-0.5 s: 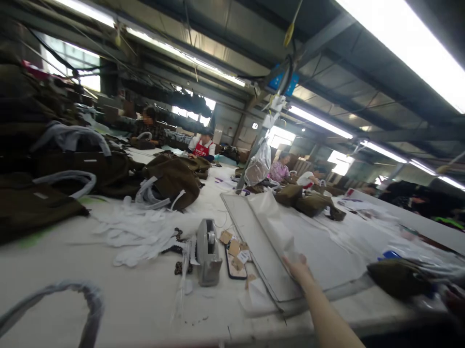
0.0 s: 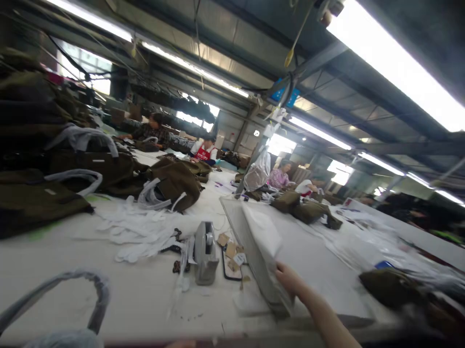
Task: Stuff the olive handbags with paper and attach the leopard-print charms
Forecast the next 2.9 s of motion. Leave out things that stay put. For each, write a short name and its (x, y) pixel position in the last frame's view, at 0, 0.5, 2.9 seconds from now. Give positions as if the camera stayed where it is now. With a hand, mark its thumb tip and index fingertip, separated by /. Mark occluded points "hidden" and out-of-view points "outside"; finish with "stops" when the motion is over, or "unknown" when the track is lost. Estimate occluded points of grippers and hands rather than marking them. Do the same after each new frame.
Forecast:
white sheet of stuffing paper: (287, 253) (258, 323) (156, 313)
right hand: (276, 280)/(264, 269) outside/(281, 333) unknown

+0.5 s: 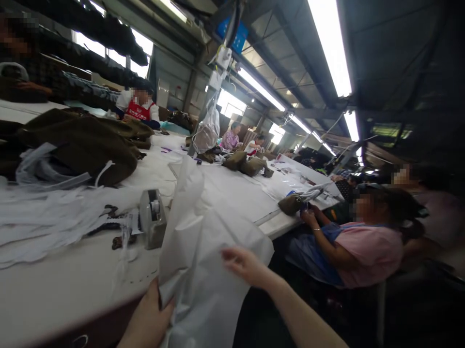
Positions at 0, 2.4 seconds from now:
white sheet of stuffing paper: (207, 256) (62, 304)
left hand: (171, 291)/(164, 275) outside

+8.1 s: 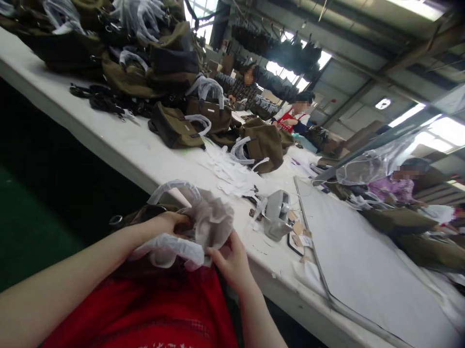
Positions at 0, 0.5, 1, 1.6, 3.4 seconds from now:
olive handbag with wrapped handles and leopard charm: (160, 242) (158, 237) (158, 245) (163, 249) (118, 242)
white sheet of stuffing paper: (207, 222) (198, 222) (172, 231) (159, 243) hidden
right hand: (209, 250)/(215, 228) (201, 230)/(226, 210) (174, 254)/(169, 242) (167, 265)/(158, 256) (174, 224)/(170, 249)

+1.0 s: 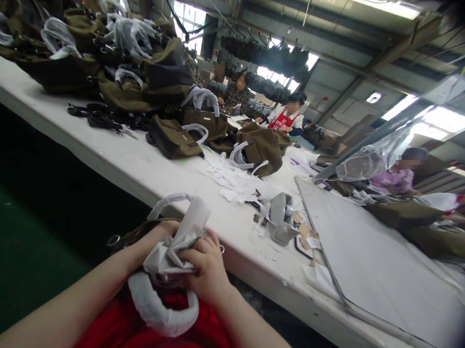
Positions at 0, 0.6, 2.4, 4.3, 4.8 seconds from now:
olive handbag with wrapped handles and leopard charm: (163, 263) (169, 266) (122, 264) (162, 265) (146, 273)
white sheet of stuffing paper: (177, 246) (164, 260) hidden (159, 250) (158, 254)
right hand: (180, 270)/(174, 258) (174, 283)/(164, 275) (178, 239)/(175, 266) (164, 269)/(164, 236) unknown

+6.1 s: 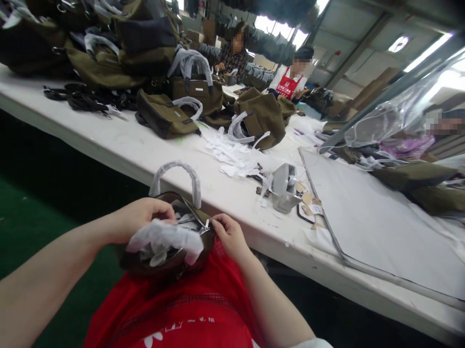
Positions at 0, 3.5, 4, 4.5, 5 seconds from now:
olive handbag with wrapped handles and leopard charm: (169, 242) (152, 251) (150, 237) (171, 234) (174, 228)
right hand: (213, 222)/(210, 226) (215, 231)/(214, 234) (214, 229)/(213, 232) (226, 210)/(224, 214) (231, 203)/(226, 209)

